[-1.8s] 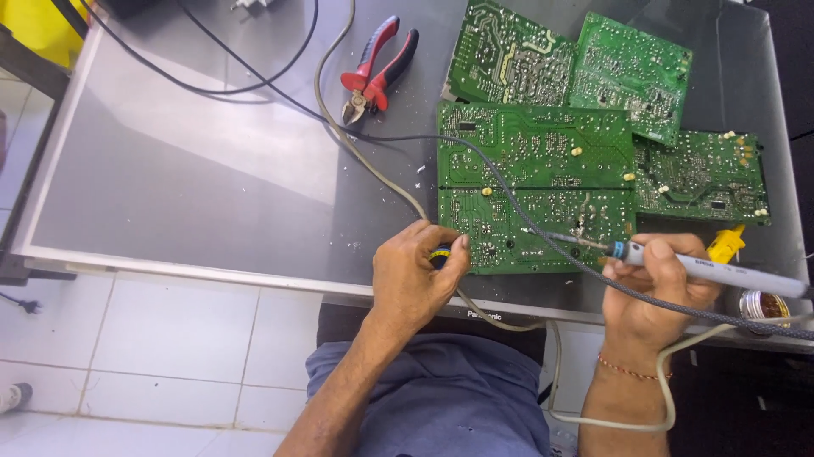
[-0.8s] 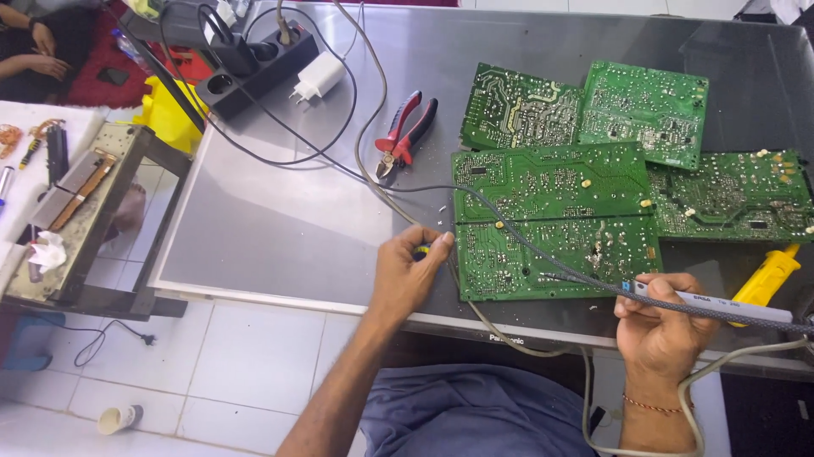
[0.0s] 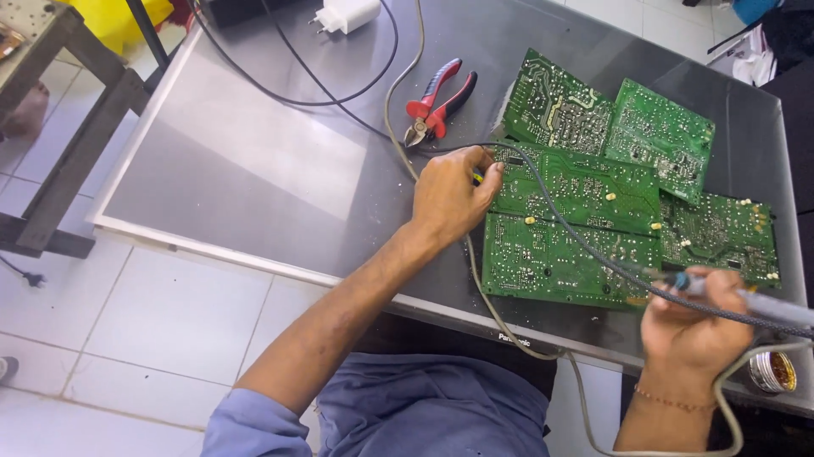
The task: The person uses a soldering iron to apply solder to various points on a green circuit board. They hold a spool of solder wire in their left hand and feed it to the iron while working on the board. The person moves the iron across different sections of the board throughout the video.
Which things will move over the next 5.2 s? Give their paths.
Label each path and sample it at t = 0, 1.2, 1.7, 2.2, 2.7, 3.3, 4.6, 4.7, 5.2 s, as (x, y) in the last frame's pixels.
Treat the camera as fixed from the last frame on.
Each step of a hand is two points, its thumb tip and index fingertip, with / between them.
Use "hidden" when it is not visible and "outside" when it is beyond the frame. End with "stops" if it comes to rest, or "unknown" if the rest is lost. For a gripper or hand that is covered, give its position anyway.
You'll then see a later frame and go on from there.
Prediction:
grey-blue soldering iron: (744, 300) (647, 195) stops
left hand: (498, 165)/(490, 177) (499, 181)/(497, 178) (504, 189)/(497, 179) stops
right hand: (713, 276)/(704, 286) (613, 177)/(613, 187) (612, 177)/(610, 188) stops

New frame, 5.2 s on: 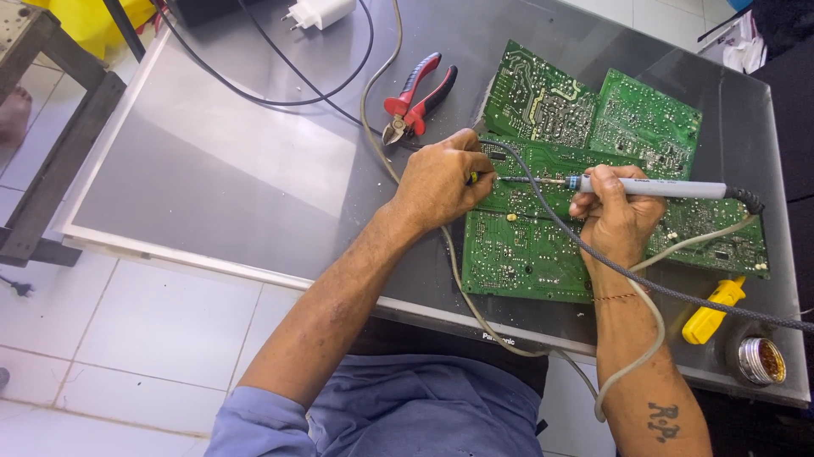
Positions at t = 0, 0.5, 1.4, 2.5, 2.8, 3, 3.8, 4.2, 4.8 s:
small yellow spool of solder wire: (472, 178) (470, 175) (469, 171) (468, 181) (469, 183) (471, 185) (458, 170) (456, 172) (460, 177)
left hand: (490, 178)/(488, 176) (490, 176)/(488, 174) (489, 171)/(488, 171) (493, 184)/(491, 178) (490, 186)/(492, 180) (489, 187)/(492, 183) (508, 168)/(500, 164) (481, 175)/(481, 174) (486, 180)/(491, 175)

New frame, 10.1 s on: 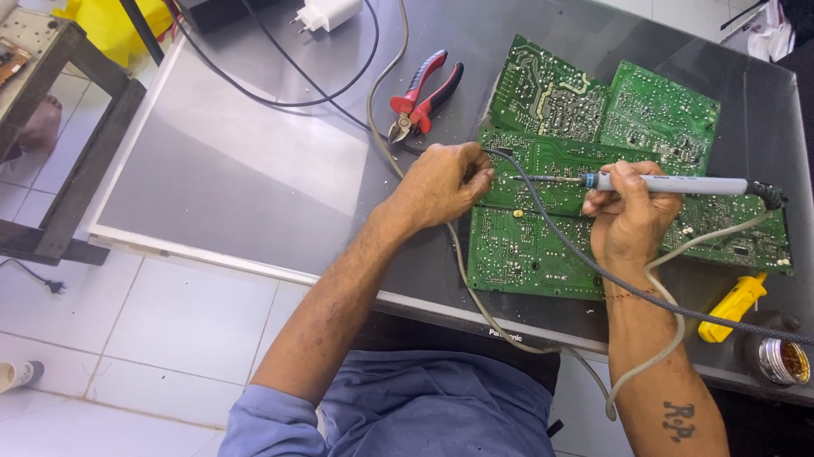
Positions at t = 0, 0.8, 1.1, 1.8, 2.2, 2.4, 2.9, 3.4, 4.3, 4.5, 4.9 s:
left hand: (489, 171)/(479, 182) (490, 187)/(483, 187) (489, 188)/(484, 188) (488, 186)/(482, 188) (489, 187)/(484, 189) (490, 187)/(486, 188) (488, 187)/(485, 187) (487, 186)/(484, 187) stops
right hand: (615, 168)/(614, 177) (601, 167)/(598, 176) (599, 169)/(596, 176) (596, 169)/(595, 176) (599, 169)/(595, 176) (599, 170)/(594, 176) (600, 169)/(597, 176) (599, 170)/(597, 177) (605, 169)/(600, 175) stops

